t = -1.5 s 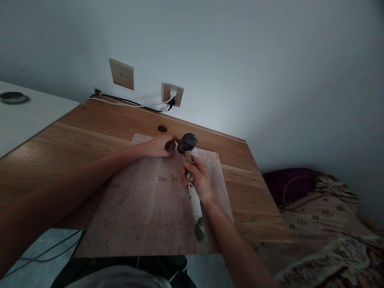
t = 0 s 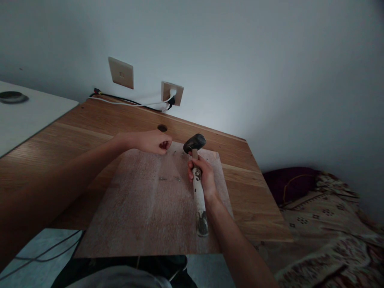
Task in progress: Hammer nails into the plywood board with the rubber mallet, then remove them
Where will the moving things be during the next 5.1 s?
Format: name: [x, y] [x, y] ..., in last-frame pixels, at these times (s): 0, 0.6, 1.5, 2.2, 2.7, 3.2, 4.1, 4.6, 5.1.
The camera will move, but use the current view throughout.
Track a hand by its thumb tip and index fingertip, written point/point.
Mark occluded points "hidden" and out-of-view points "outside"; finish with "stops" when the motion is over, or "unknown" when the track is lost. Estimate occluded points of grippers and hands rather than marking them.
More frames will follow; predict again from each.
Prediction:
black rubber mallet with white handle: [197, 178] [196, 179] [187, 181] [183, 182] [184, 184] [184, 184] [195, 176] [194, 178] [189, 179]
right hand: [193, 158]/[188, 154] [191, 159]/[188, 157] [179, 163]/[179, 163] [175, 164]/[177, 169] [175, 165]/[176, 168] [175, 165]/[177, 169] [192, 158]/[192, 164] [190, 158]/[188, 160] [184, 160]/[183, 161]

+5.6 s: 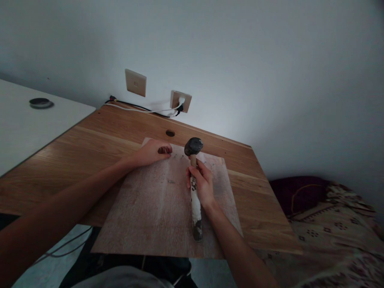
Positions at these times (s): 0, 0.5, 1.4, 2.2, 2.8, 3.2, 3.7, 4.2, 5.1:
black rubber mallet with white handle: [194, 184] [190, 187] [189, 186] [186, 178] [183, 182] [183, 181] [184, 181] [181, 184] [181, 184]
left hand: [170, 155]/[170, 156] [168, 155]/[171, 152] [168, 153]/[168, 155] [167, 155]/[173, 145] [167, 154]/[173, 145] [166, 154]/[172, 146] [165, 154]/[171, 146] [166, 154]/[172, 145] [163, 154]/[168, 148]
right hand: [188, 166]/[189, 170] [182, 169]/[180, 167] [180, 167]/[178, 166] [177, 159]/[177, 163] [174, 162]/[175, 165] [174, 163]/[175, 164] [174, 162]/[175, 164] [170, 163]/[171, 164] [171, 164]/[173, 166]

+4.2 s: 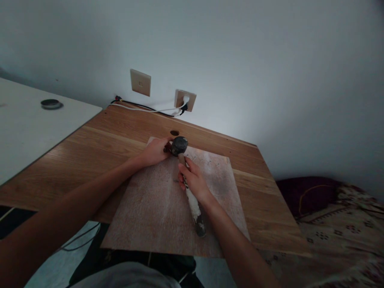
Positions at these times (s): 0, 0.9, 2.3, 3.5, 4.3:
left hand: [170, 153]/[176, 143] [168, 153]/[173, 147] [163, 166]/[164, 166] [164, 151]/[168, 151] [166, 152]/[169, 146]

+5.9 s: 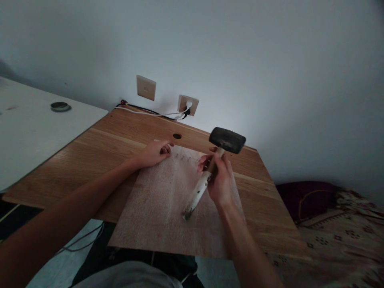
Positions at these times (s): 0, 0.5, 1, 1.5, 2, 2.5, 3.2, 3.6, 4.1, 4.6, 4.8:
black rubber mallet with white handle: [208, 174] [227, 217] [199, 196] [260, 207] [260, 207] [260, 207] [260, 207] [260, 207] [260, 207] [260, 207] [191, 192]
plywood board: [182, 194] [182, 194] [182, 194] [184, 194] [203, 195] [244, 199] [241, 199] [226, 195] [184, 186] [179, 184] [179, 184]
left hand: [167, 154]/[172, 148] [167, 154]/[173, 149] [168, 154]/[172, 149] [165, 157]/[167, 143] [177, 160]/[178, 144] [214, 158]/[210, 149] [211, 159]/[207, 152] [198, 151]/[192, 149] [159, 135]/[154, 138] [166, 149]/[169, 145] [163, 148]/[168, 145]
right hand: [213, 154]/[209, 154] [227, 181]/[220, 186] [220, 194]/[214, 190] [207, 235]/[202, 216] [224, 231]/[220, 225] [284, 242]/[286, 231] [296, 243]/[303, 241] [284, 241]/[292, 234] [244, 230]/[246, 220] [188, 199]/[184, 185] [188, 200]/[188, 189]

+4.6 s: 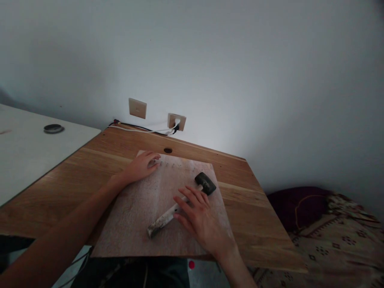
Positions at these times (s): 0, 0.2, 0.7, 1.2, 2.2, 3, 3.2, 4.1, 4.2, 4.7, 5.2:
black rubber mallet with white handle: [179, 206] [183, 206] [195, 206] stops
left hand: [157, 164]/[160, 160] [154, 163]/[160, 160] [155, 162]/[159, 158] [153, 164]/[159, 158] [152, 152]/[155, 152] [158, 158]/[160, 159] [159, 159]/[161, 160] [164, 162]/[161, 165] [165, 160]/[161, 163] [166, 158]/[163, 162] [170, 165]/[166, 167]
right hand: [177, 215]/[174, 200] [178, 215]/[178, 204] [202, 183]/[199, 182] [200, 168]/[203, 171] [202, 153]/[201, 157] [196, 156]/[198, 160] [203, 154]/[206, 157] [187, 162]/[188, 165] [190, 154]/[191, 159] [181, 162]/[184, 166] [189, 150]/[190, 155]

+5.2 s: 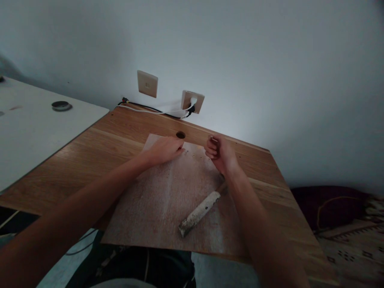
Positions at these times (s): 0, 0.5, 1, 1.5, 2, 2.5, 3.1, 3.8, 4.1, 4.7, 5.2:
bunch of small metal nails: hidden hidden [171, 155] [169, 154] [172, 154] [173, 158] [173, 159] [174, 163] [158, 143] [174, 164] [177, 171]
left hand: [182, 152]/[178, 154] [177, 143]/[176, 146] [174, 139]/[178, 144] [177, 137]/[178, 143] [175, 135]/[182, 146] [175, 133]/[188, 146] [175, 133]/[187, 146] [177, 144]/[186, 152] [162, 129]/[166, 133] [188, 148]/[179, 160] [184, 142]/[184, 159]
right hand: [207, 136]/[208, 142] [185, 148]/[191, 154] [185, 141]/[185, 141] [167, 143]/[161, 140] [185, 143]/[178, 150] [185, 147]/[182, 151] [179, 159]/[181, 156] [185, 144]/[185, 143] [199, 149]/[198, 146] [199, 155]/[199, 153] [204, 162]/[203, 160]

